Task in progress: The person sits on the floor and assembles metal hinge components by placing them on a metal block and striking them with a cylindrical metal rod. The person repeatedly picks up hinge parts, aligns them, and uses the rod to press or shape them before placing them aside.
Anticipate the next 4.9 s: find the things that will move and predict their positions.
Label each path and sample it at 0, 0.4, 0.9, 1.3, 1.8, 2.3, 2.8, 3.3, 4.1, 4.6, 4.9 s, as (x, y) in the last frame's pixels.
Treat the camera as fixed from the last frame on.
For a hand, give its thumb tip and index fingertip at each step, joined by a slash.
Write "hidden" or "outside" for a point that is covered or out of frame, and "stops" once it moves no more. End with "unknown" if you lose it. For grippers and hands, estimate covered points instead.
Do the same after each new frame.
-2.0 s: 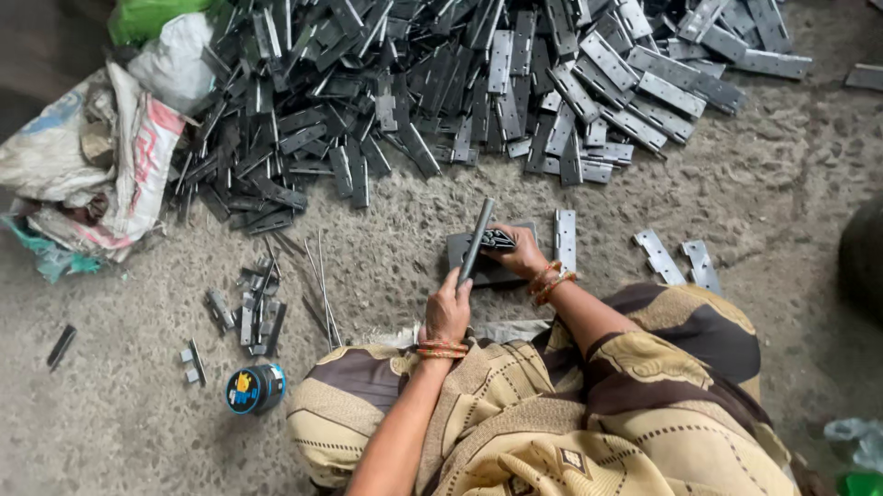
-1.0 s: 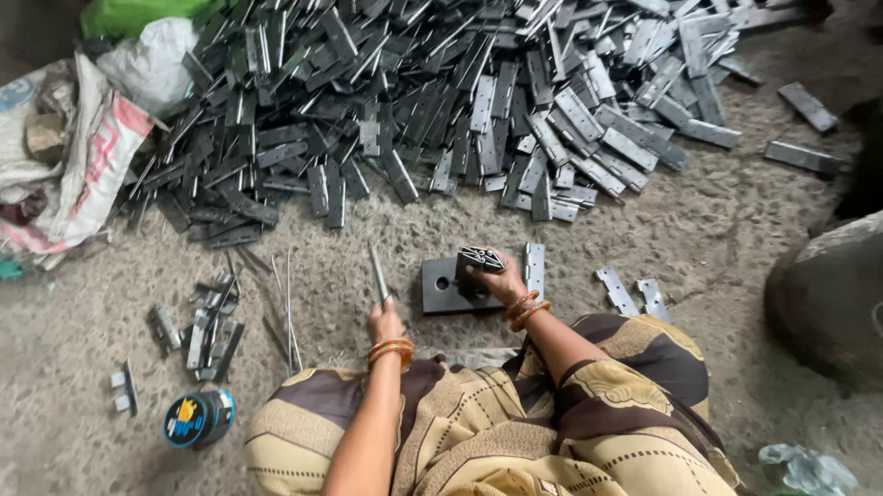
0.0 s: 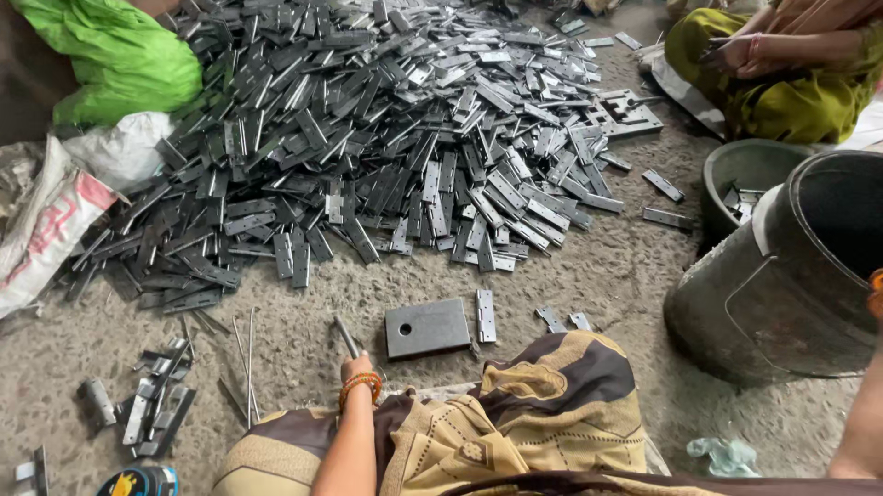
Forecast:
silver metal hinge: (486, 316) (486, 316) (486, 316) (474, 301) (439, 289) (408, 311) (365, 245) (418, 298) (397, 289) (407, 296) (408, 301)
left hand: (363, 347)/(361, 357) (354, 355)/(354, 363) (369, 362)/(363, 368) (377, 354)/(367, 351) (417, 322)/(406, 316) (409, 306)/(398, 306) (376, 270)/(360, 261) (413, 327)/(409, 320) (403, 308)/(390, 300) (387, 304)/(378, 301) (355, 326)/(342, 331)
right hand: (851, 98)/outside (522, 243)/(530, 222) (476, 316)/(486, 305) (472, 322)/(488, 294) (431, 282)/(438, 280) (402, 301)/(424, 289) (414, 280)/(427, 271) (407, 294)/(417, 307) (404, 285)/(397, 301) (404, 287)/(409, 281) (417, 308)/(410, 289)

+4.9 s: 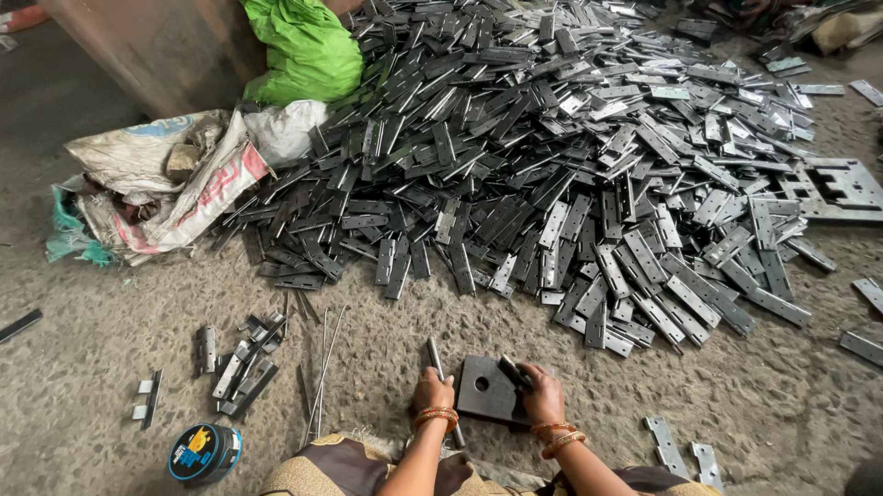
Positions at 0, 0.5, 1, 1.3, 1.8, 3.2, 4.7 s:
cylindrical metal rod: (441, 383) (432, 378) (501, 355) (503, 370) (417, 242) (504, 382) (484, 388)
silver metal hinge: (516, 373) (507, 373) (514, 374) (512, 374) (510, 368) (513, 380) (535, 383)
left hand: (451, 374)/(436, 373) (433, 375)/(428, 377) (494, 376)/(485, 377) (497, 391)/(486, 398) (460, 299)/(458, 279) (490, 410)/(475, 411) (470, 407)/(456, 412)
right hand: (524, 385)/(523, 361) (521, 386)/(528, 377) (525, 386)/(530, 379) (525, 387)/(530, 380) (521, 385)/(527, 378) (522, 395)/(542, 378) (538, 377)/(542, 362)

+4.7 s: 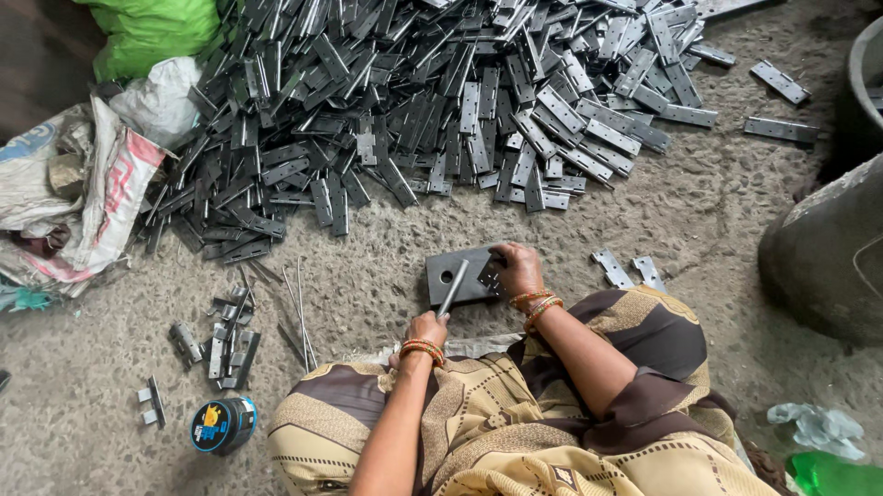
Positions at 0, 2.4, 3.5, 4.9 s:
cylindrical metal rod: (451, 292) (371, 305) (385, 281) (385, 281)
dark metal hinge: (339, 212) (339, 212) (339, 212) (468, 279)
left hand: (446, 313)/(436, 322) (383, 320)/(384, 321) (333, 230)/(321, 224) (467, 292)/(457, 284)
right hand: (492, 265)/(492, 250) (698, 164)/(717, 140) (495, 245)/(498, 240) (475, 268)/(484, 273)

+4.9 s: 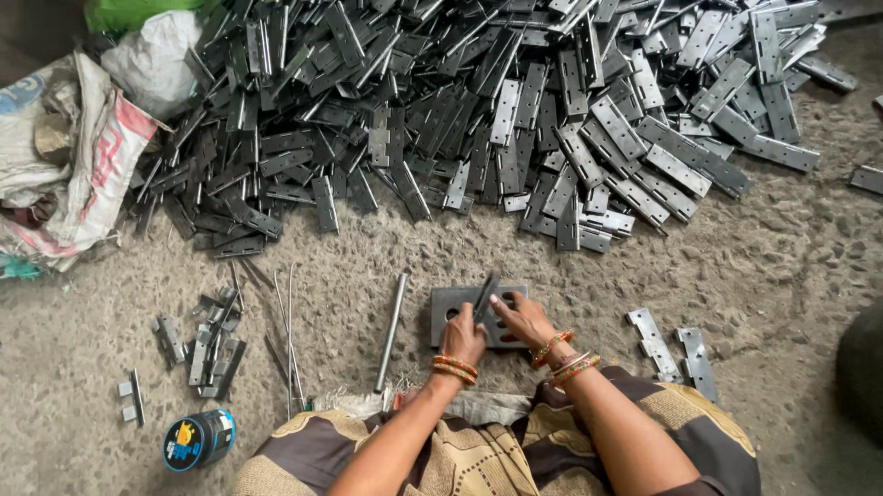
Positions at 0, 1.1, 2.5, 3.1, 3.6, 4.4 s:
dark metal hinge: (411, 193) (399, 183) (334, 238) (447, 291) (399, 255) (480, 279)
left hand: (481, 317)/(471, 307) (412, 201)/(393, 202) (375, 258)/(344, 245) (453, 314)/(442, 317) (411, 269)/(402, 263) (472, 313)/(469, 305)
right hand: (492, 296)/(503, 297) (508, 301)/(520, 278) (505, 265)/(513, 248) (487, 280)/(495, 263) (490, 290)/(497, 276) (473, 286)/(477, 279)

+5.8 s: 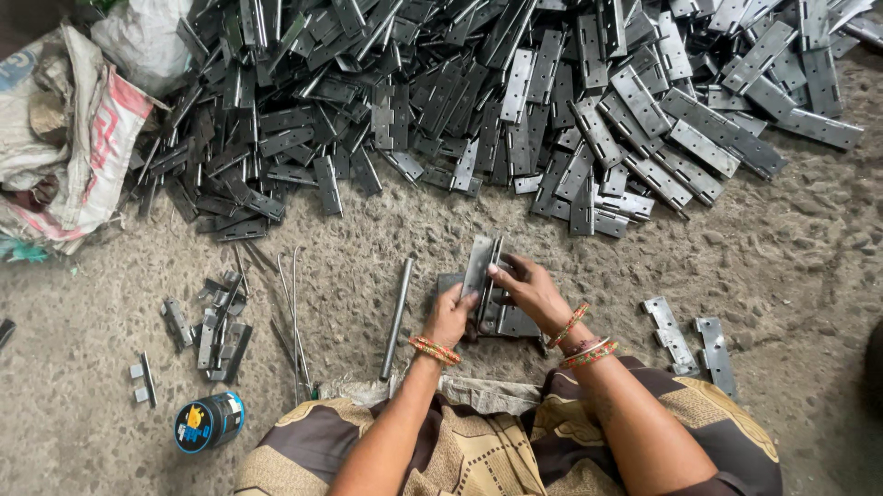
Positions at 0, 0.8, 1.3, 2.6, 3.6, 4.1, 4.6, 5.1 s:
dark metal hinge: (483, 273) (444, 276) (454, 279) (452, 277) (509, 291) stops
silver metal hinge: (465, 164) (465, 164) (465, 164) (465, 164) (465, 164) (465, 196) (427, 235) (450, 263)
left hand: (478, 288)/(481, 285) (438, 276)/(444, 278) (450, 293)/(453, 300) (443, 296)/(434, 291) (441, 193)/(444, 160) (452, 222)/(441, 190) (419, 238)/(420, 234) (445, 286)/(437, 278)
right hand: (497, 269)/(500, 258) (518, 251)/(521, 237) (521, 250)/(523, 238) (523, 269)/(529, 254) (525, 264)/(534, 249) (525, 264)/(535, 249) (520, 264)/(529, 248) (523, 256)/(530, 242)

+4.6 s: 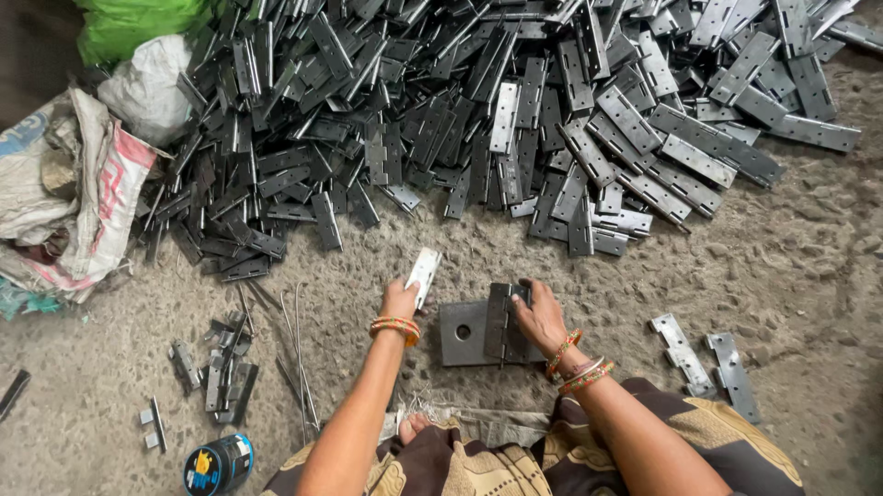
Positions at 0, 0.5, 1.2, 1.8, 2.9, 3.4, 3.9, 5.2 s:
silver metal hinge: (422, 276) (443, 303) (382, 273) (481, 310) (470, 336) (400, 254) (485, 301) (591, 291)
left hand: (417, 277)/(418, 273) (443, 324)/(435, 318) (409, 300)/(398, 291) (486, 337)/(472, 331) (473, 352)/(464, 359) (421, 266)/(407, 263) (491, 322)/(475, 314) (543, 339)/(529, 296)
right hand: (517, 298)/(526, 280) (519, 291)/(526, 276) (503, 302)/(508, 287) (493, 308)/(498, 305) (534, 307)/(540, 293) (542, 286)/(541, 279) (524, 307)/(526, 301) (576, 280)/(604, 272)

